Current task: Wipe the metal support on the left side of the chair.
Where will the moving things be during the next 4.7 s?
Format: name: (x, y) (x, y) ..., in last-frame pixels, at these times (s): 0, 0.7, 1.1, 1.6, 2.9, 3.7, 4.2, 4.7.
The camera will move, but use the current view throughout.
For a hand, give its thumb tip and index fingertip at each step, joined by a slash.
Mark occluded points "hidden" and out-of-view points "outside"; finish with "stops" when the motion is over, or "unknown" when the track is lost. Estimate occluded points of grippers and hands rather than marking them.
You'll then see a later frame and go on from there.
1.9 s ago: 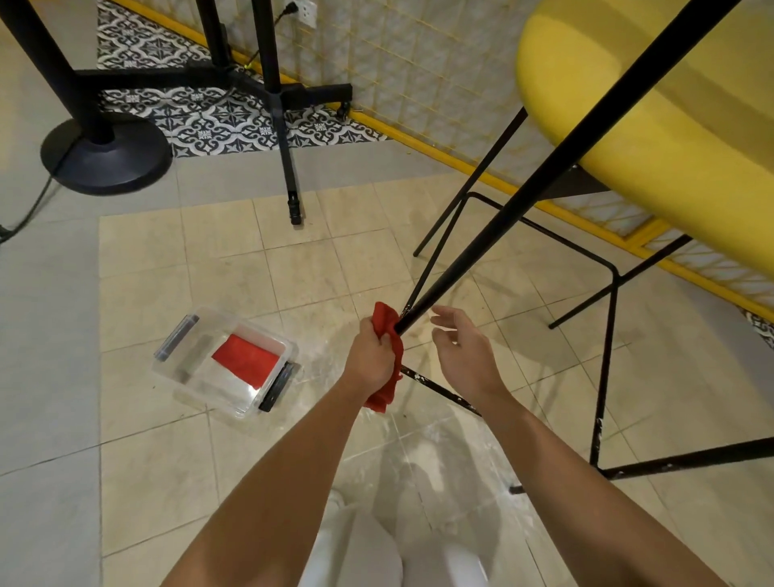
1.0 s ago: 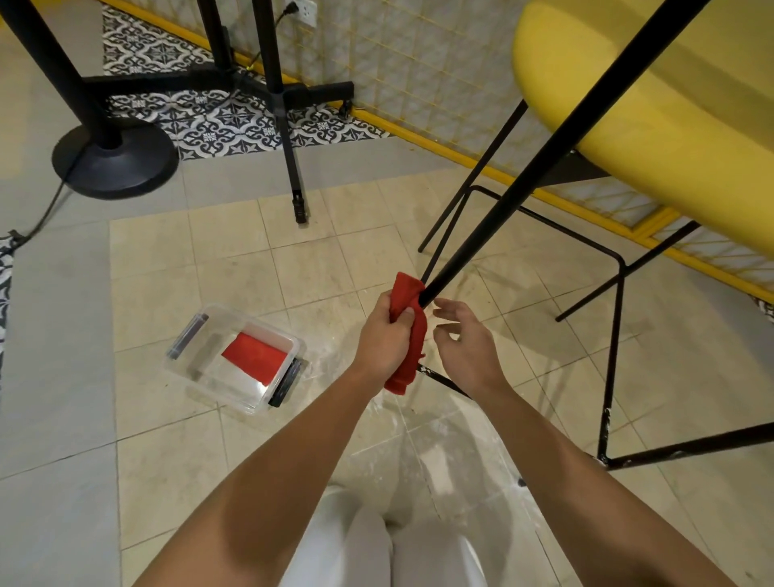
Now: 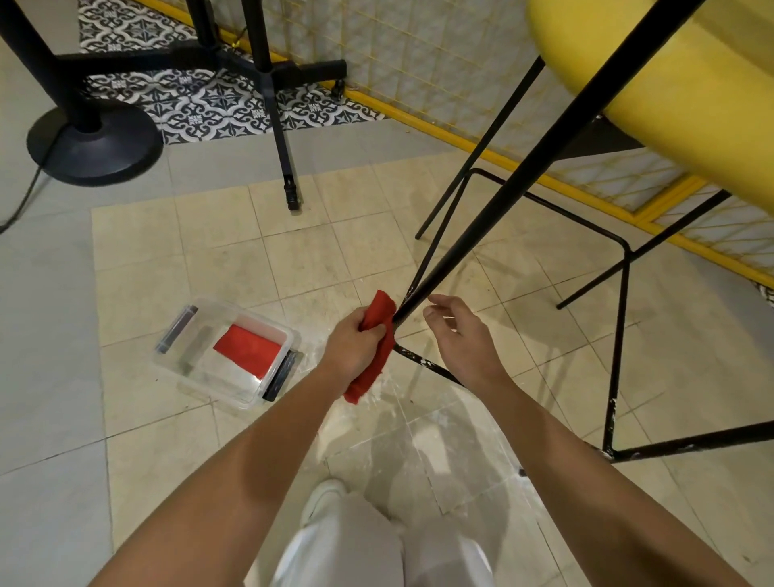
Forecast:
folded red cleaning cloth: (376, 346) (375, 348) (376, 353) (394, 363) (453, 349) (415, 312) (417, 321) (414, 334)
left hand: (384, 323)/(385, 312) (377, 324)/(378, 318) (375, 329)/(373, 320) (387, 340)/(373, 327) (409, 343)/(412, 353) (368, 321)/(364, 316) (376, 317)/(373, 311) (375, 314)/(371, 308)
right hand: (428, 307)/(426, 296) (423, 328)/(419, 301) (415, 329)/(413, 304) (414, 338)/(410, 310) (440, 327)/(455, 306) (420, 305)/(413, 300) (419, 312)/(413, 311) (415, 329)/(401, 321)

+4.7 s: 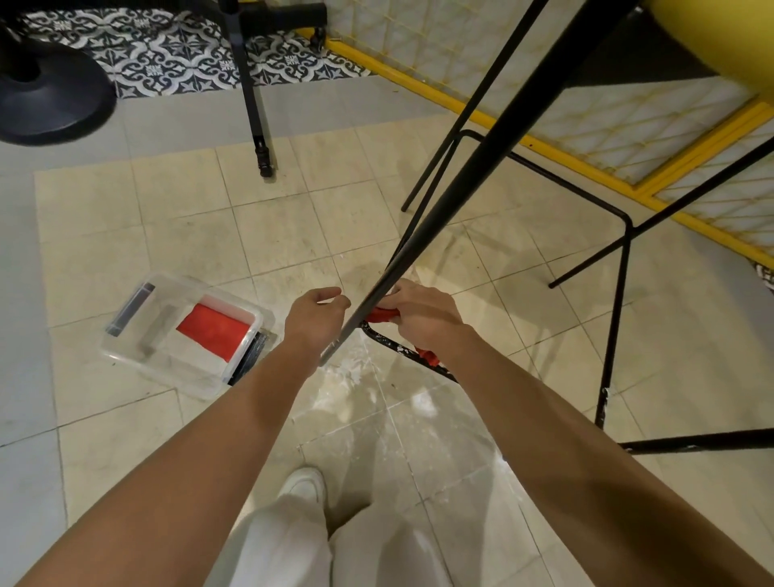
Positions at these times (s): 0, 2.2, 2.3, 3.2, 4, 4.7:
folded red cleaning cloth: (391, 318) hidden (387, 290) (391, 333) (371, 343) (368, 386)
left hand: (344, 296)/(341, 288) (350, 290)/(349, 283) (348, 289)/(347, 282) (343, 297)/(350, 290) (335, 304)/(342, 302) (362, 330)/(364, 346)

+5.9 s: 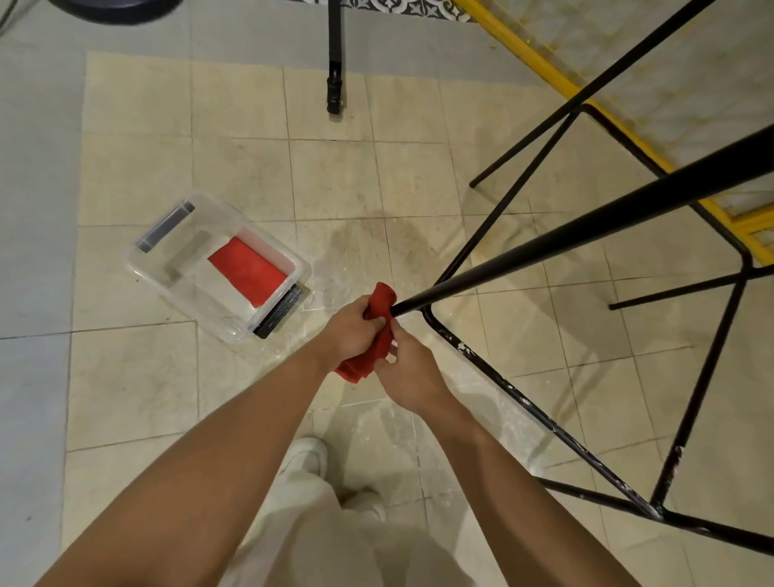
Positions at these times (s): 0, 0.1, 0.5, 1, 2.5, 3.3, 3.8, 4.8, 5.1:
folded red cleaning cloth: (375, 339) (377, 335) (376, 333) (368, 335) (349, 344) (375, 362) (358, 353) (349, 348) (346, 350)
left hand: (381, 316)/(387, 309) (381, 316)/(389, 307) (382, 312)/(385, 304) (373, 318)/(379, 309) (348, 325)/(354, 315) (348, 345)/(354, 327) (342, 327)/(345, 313) (346, 324)/(341, 322) (350, 328)/(346, 324)
right hand: (378, 351)/(381, 309) (378, 346)/(379, 309) (368, 344)/(383, 314) (376, 340)/(391, 311) (349, 347)/(356, 324) (386, 331)/(407, 328) (373, 325)/(381, 321) (369, 346)/(373, 330) (367, 342)/(368, 328)

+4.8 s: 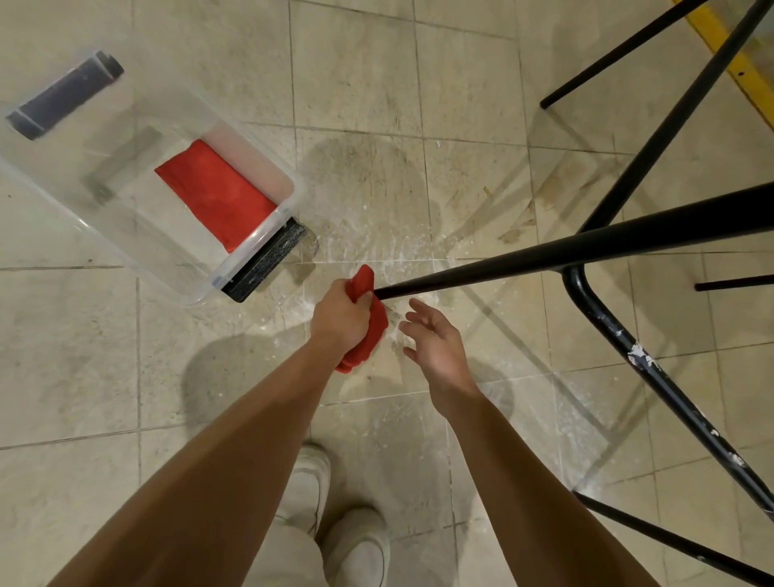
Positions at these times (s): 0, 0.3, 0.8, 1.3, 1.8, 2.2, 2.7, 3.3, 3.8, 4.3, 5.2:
folded red cleaning cloth: (369, 322) (366, 327) (389, 344) (600, 464) (674, 357) (626, 377) (643, 378) (617, 364) (608, 361) (625, 399) (658, 426)
left hand: (367, 287)/(357, 284) (375, 294)/(367, 287) (413, 290)/(396, 286) (712, 358)/(696, 397) (577, 369)/(537, 302) (570, 338)/(534, 274) (581, 346)/(552, 282) (584, 359)/(556, 302) (616, 359)/(570, 307) (639, 370)/(595, 314) (663, 393)/(580, 305)
right hand: (403, 323)/(407, 299) (400, 316)/(400, 296) (405, 324)/(396, 292) (621, 397)/(681, 315) (673, 322)/(707, 243) (636, 362)/(647, 294) (662, 422)/(644, 335) (611, 433)/(627, 344) (598, 400)/(617, 319) (636, 387)/(661, 311) (689, 412)/(705, 350)

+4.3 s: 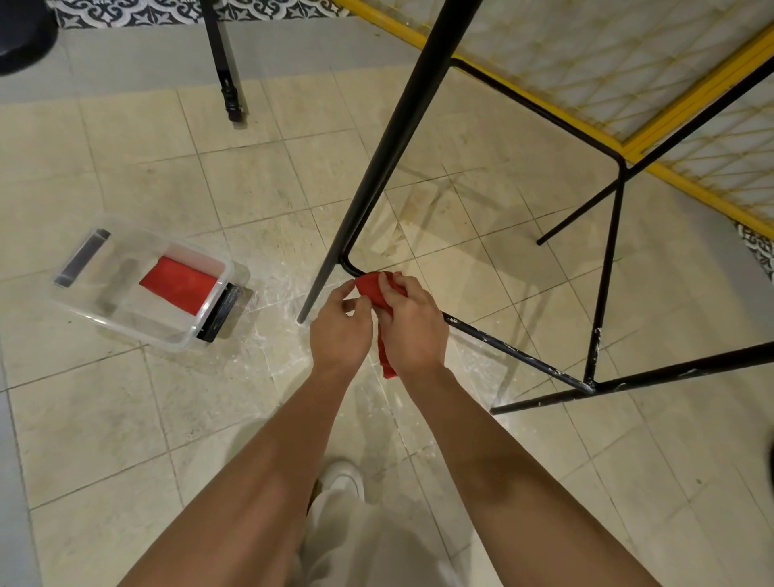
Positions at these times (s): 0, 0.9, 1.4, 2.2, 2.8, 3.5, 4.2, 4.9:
folded red cleaning cloth: (380, 307) (406, 316) (420, 317) (415, 317) (414, 327) (425, 328) (455, 337) (459, 340)
left hand: (362, 291)/(355, 276) (379, 297)/(351, 275) (378, 302)/(358, 270) (396, 301)/(378, 271) (408, 305)/(394, 274) (417, 312)/(410, 282) stops
right hand: (378, 300)/(382, 266) (411, 304)/(416, 276) (429, 351)/(417, 310) (417, 364)/(413, 317) (417, 317)/(424, 287) (435, 304)/(430, 298) (454, 358)/(448, 330) (459, 361)/(459, 332)

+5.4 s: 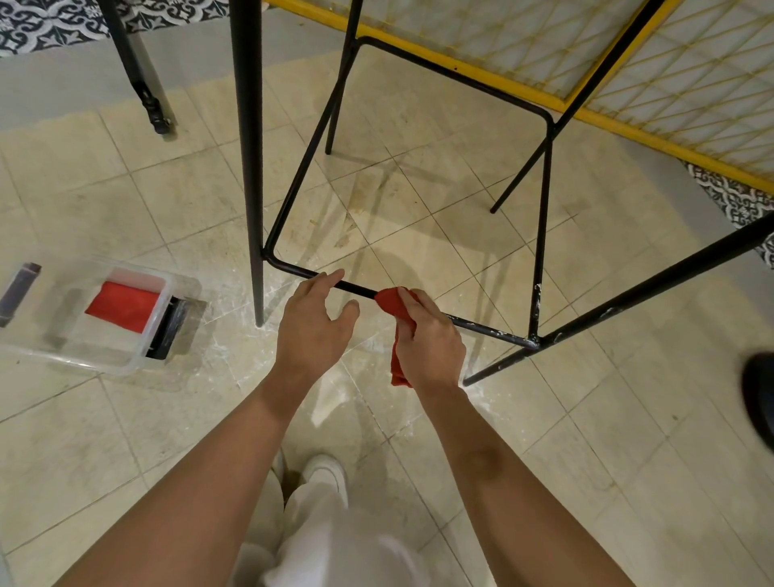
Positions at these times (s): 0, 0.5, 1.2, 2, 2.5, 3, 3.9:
folded red cleaning cloth: (398, 317) (385, 317) (424, 326) (421, 325) (436, 329) (441, 334) (479, 340)
left hand: (352, 298)/(340, 265) (368, 290)/(354, 258) (413, 310)/(402, 273) (417, 330)/(413, 290) (439, 312)/(433, 281) (428, 325)/(425, 296) (454, 337)/(455, 298)
right hand: (403, 311)/(401, 284) (390, 309)/(395, 283) (432, 339)/(438, 301) (425, 328)/(430, 295) (441, 337)/(439, 300) (448, 331)/(450, 302) (484, 357)/(490, 314)

